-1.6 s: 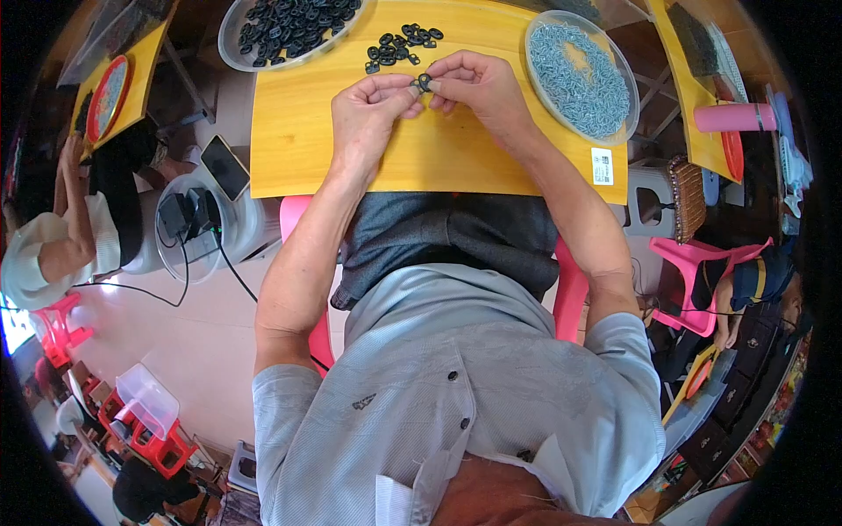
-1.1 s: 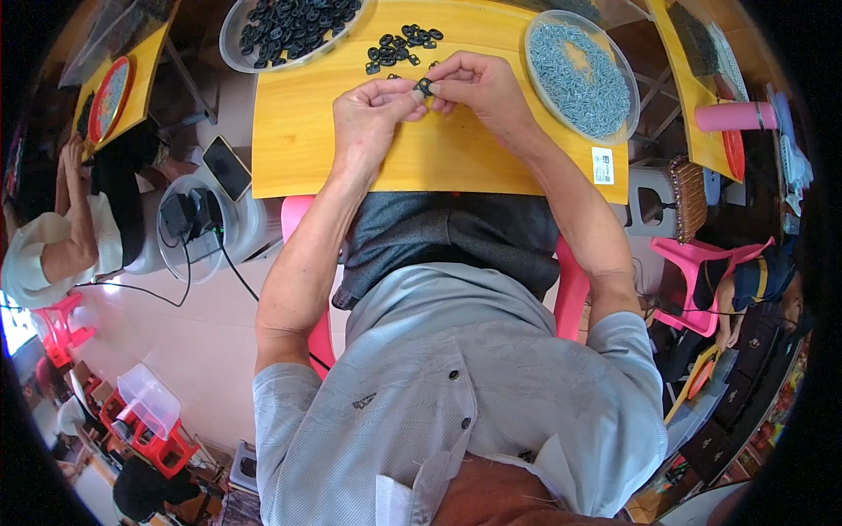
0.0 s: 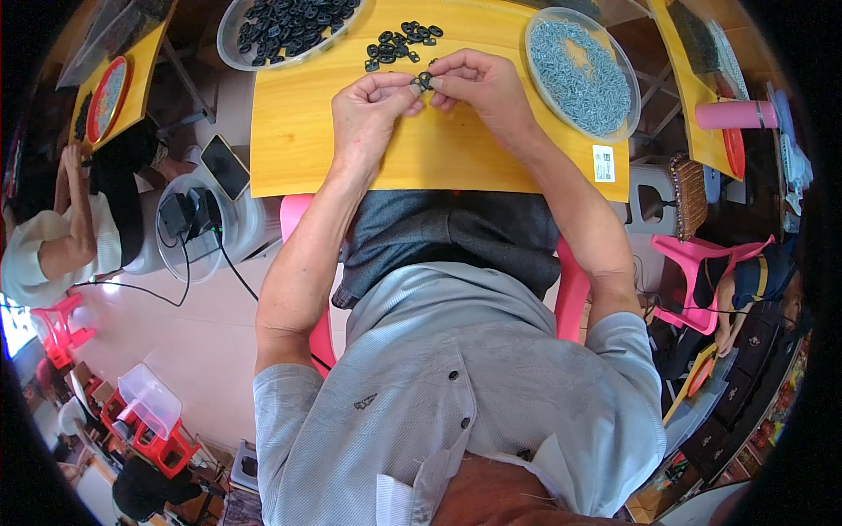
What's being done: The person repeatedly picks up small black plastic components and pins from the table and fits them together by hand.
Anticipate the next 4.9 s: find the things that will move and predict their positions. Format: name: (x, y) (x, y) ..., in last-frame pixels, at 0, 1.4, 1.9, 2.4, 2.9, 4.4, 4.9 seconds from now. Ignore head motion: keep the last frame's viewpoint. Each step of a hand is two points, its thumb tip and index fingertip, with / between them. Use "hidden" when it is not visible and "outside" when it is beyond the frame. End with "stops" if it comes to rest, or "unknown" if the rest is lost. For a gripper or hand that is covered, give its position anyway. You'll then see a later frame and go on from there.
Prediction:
black oval plastic shell: (425, 80) (436, 102) (435, 117) (433, 107) (431, 110) hidden hidden
left hand: (414, 87)/(411, 81) (436, 118)/(436, 92) (432, 126)/(430, 105) (431, 118)/(430, 101) (432, 119)/(429, 101) (454, 145)/(440, 136) (400, 67)/(394, 58)
right hand: (438, 81)/(430, 74) (444, 96)/(442, 84) (441, 108)/(445, 98) (445, 97)/(440, 91) (440, 106)/(441, 96) (426, 64)/(426, 56) (426, 49)/(424, 47)

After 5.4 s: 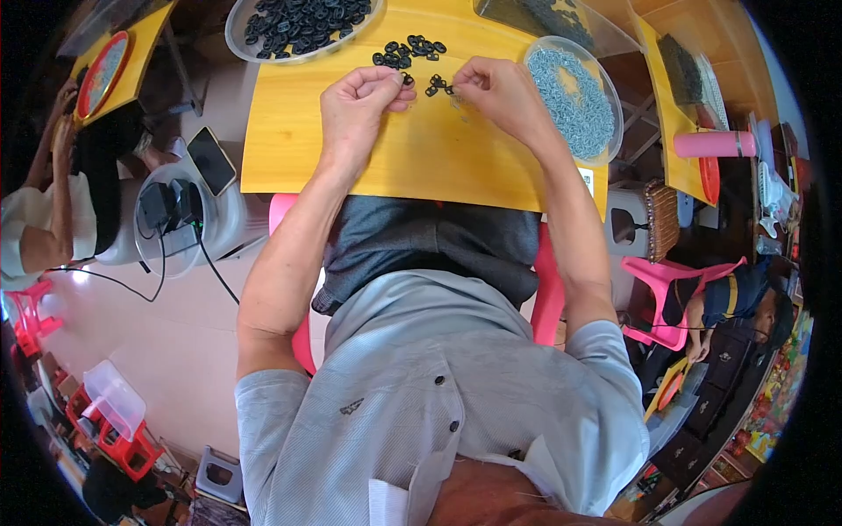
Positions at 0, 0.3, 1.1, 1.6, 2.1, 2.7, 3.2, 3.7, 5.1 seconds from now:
small black plastic insert: (407, 79) (408, 84) (411, 86) hidden hidden hidden hidden hidden (432, 99)
small metal pin: hidden hidden hidden hidden (458, 101) (445, 111) (458, 93) (441, 101) (439, 102)
left hand: (398, 76)/(400, 74) (402, 81)/(400, 79) (412, 90)/(408, 81) unknown
right hand: (460, 86)/(464, 80) (468, 99)/(472, 94) (477, 91)/(477, 87) (475, 115)/(475, 113) (465, 104)/(465, 103) (455, 107)/(456, 101) (468, 96)/(471, 94) (451, 109)/(452, 99) (447, 102)/(447, 95)

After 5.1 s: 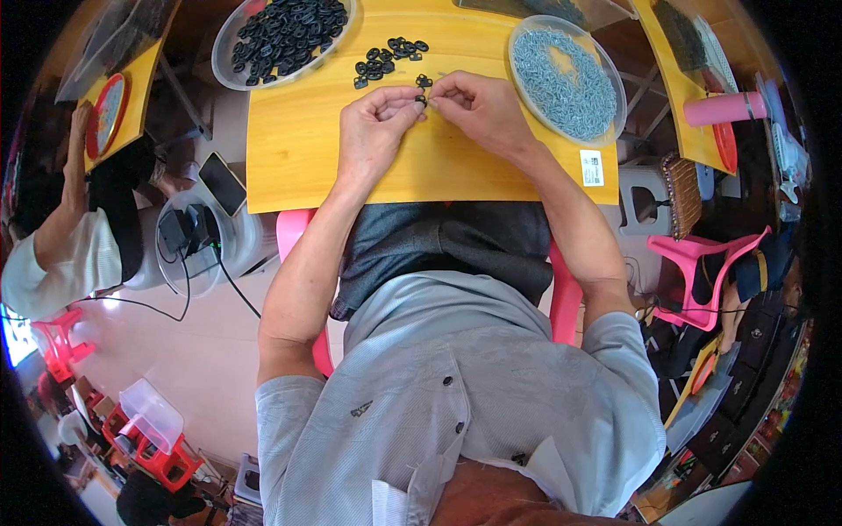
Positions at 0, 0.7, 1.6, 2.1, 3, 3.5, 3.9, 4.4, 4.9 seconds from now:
small black plastic insert: (421, 100) (417, 97) (400, 85) (399, 86) (403, 89) (403, 93) (405, 93) (405, 94) hidden
black oval plastic shell: (421, 46) (421, 46) (422, 43) (423, 46) (425, 77) (419, 85) (413, 90) (412, 92) (419, 101)
left hand: (420, 104)/(420, 93) (413, 102)/(414, 94) (397, 89)/(397, 81) (397, 89)/(396, 81) (401, 93)/(398, 83) (401, 96)/(400, 88) (402, 97)/(402, 90) (405, 98)/(402, 89) (420, 113)/(418, 91)
right hand: (436, 100)/(435, 94) (435, 97)/(435, 97) (430, 44)/(427, 34) (429, 45)/(428, 34) (435, 82)/(428, 72) (427, 86)/(421, 78) (423, 91)/(416, 83) (421, 92)/(415, 85) (429, 96)/(423, 85)

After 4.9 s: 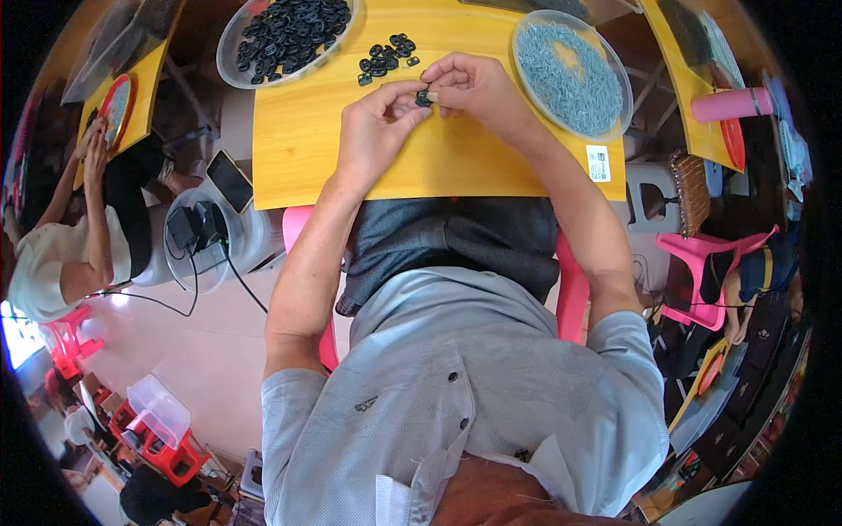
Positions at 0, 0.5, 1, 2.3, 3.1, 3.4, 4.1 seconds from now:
black oval plastic shell: hidden hidden hidden hidden (418, 46) (436, 52) hidden
left hand: (425, 109)/(422, 87) (431, 122)/(425, 96) (425, 122)/(419, 106) (440, 132)/(428, 128) (439, 132)/(427, 128) (435, 132)/(423, 131) (397, 89)/(393, 84)
right hand: (433, 92)/(427, 81) (432, 101)/(425, 88) (428, 103)/(424, 94) outside (421, 48)/(424, 36) (441, 47)/(443, 42) (421, 69)/(426, 68)

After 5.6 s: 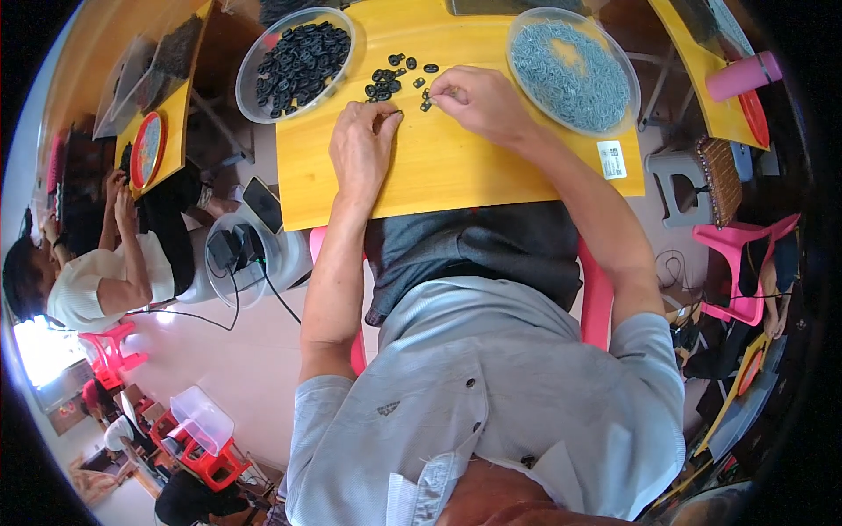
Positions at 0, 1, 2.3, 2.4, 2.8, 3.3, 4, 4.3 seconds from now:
small metal pin: (428, 95) (421, 114) (419, 115) (420, 114) (417, 113) hidden hidden hidden
black oval plastic shell: (430, 68) (430, 68) (430, 68) (430, 68) (430, 68) (435, 66) (427, 105) (425, 107)
left hand: (397, 116)/(388, 111) (407, 121)/(409, 111) stops
right hand: (441, 96)/(441, 94) (429, 111)/(427, 106) (426, 113)/(427, 111) (427, 114)/(429, 112) (426, 111)/(423, 111) (438, 62)/(434, 57) (435, 107)/(426, 97) (434, 110)/(426, 100)

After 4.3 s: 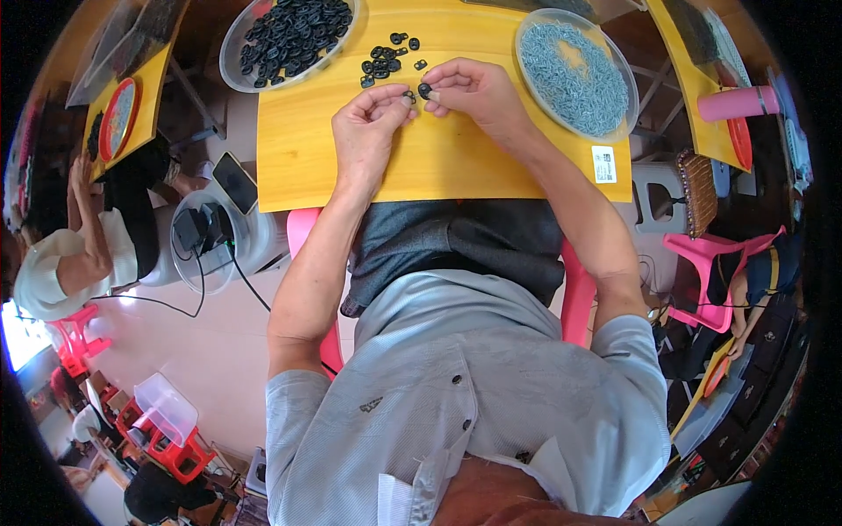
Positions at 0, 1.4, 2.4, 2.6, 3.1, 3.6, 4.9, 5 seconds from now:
black oval plastic shell: (425, 91) (417, 95) (431, 124) (433, 126) (429, 122) hidden hidden hidden
small black plastic insert: (420, 64) (420, 64) (420, 64) (420, 64) (420, 64) (420, 64) (407, 52) (400, 64)
left hand: (404, 101)/(405, 91) (408, 98)/(407, 93) (435, 134)/(430, 117) (433, 134)/(432, 120) (432, 132)/(428, 115) (446, 133)/(427, 121) (405, 89)/(400, 82) (388, 76)/(389, 68)
right hand: (435, 94)/(426, 83) (426, 95)/(421, 89) (437, 119)/(431, 105) (439, 121)/(437, 107) (437, 118)/(437, 105) (435, 57)/(429, 52) (417, 53)/(422, 52) (407, 69)/(411, 68)

